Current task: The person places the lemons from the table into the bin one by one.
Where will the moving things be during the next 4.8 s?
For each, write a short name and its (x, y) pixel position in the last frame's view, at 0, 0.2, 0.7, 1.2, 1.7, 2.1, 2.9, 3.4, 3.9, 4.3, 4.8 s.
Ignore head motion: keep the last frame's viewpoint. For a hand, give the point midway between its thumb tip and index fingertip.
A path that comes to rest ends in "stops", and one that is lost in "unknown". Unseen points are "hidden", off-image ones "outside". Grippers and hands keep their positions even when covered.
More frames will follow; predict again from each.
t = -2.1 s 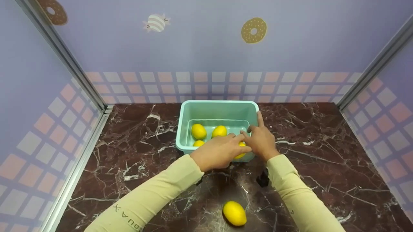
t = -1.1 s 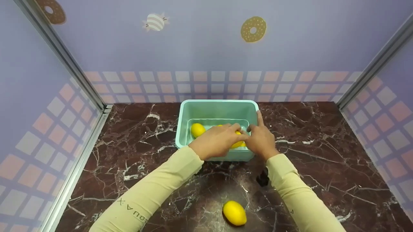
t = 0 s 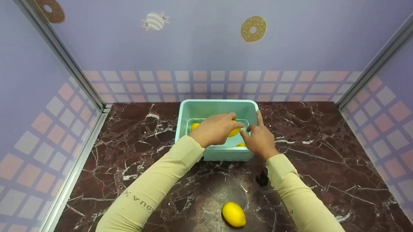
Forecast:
yellow lemon: (231, 129) (231, 127) (229, 124) (230, 122) (231, 120) (231, 119) (231, 120) (230, 121) (212, 132) stops
left hand: (231, 128) (231, 126) (227, 123) (229, 120) (231, 119) (232, 118) (231, 118) (230, 118) (229, 118) (229, 121) (230, 124)

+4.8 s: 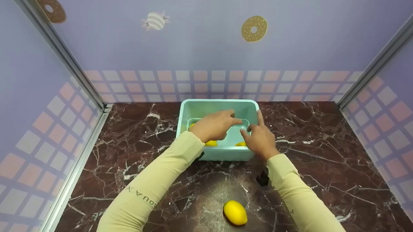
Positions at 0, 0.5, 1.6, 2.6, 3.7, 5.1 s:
left hand: (230, 124) (231, 129) (236, 147) (237, 166) (242, 187) (241, 205)

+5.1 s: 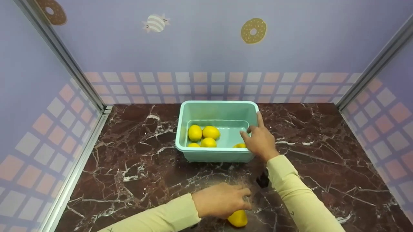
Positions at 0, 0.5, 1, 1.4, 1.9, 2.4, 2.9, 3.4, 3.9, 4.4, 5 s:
yellow lemon: (236, 215) (236, 215) (236, 215) (236, 215) (236, 215) (237, 218) (237, 212) (236, 207) (236, 201) (236, 192) (237, 182)
left hand: (241, 207) (240, 212) (239, 217) (238, 218) (239, 221) (237, 223) (239, 216) (238, 210) (236, 204) (237, 195) (242, 185)

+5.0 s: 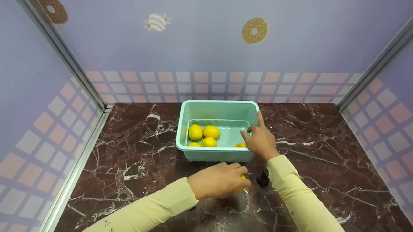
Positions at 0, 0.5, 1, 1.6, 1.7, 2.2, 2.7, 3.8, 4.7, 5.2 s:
yellow lemon: (237, 182) (237, 174) (236, 165) (235, 156) (235, 155) (231, 145) (228, 137) (231, 126) (232, 123) (231, 122)
left hand: (242, 184) (240, 176) (237, 166) (232, 157) (232, 155) (233, 146) (229, 137) (232, 126) (234, 123) (233, 122)

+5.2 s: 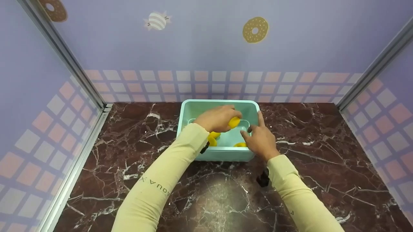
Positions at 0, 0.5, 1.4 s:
yellow lemon: (232, 121) (232, 121) (228, 129)

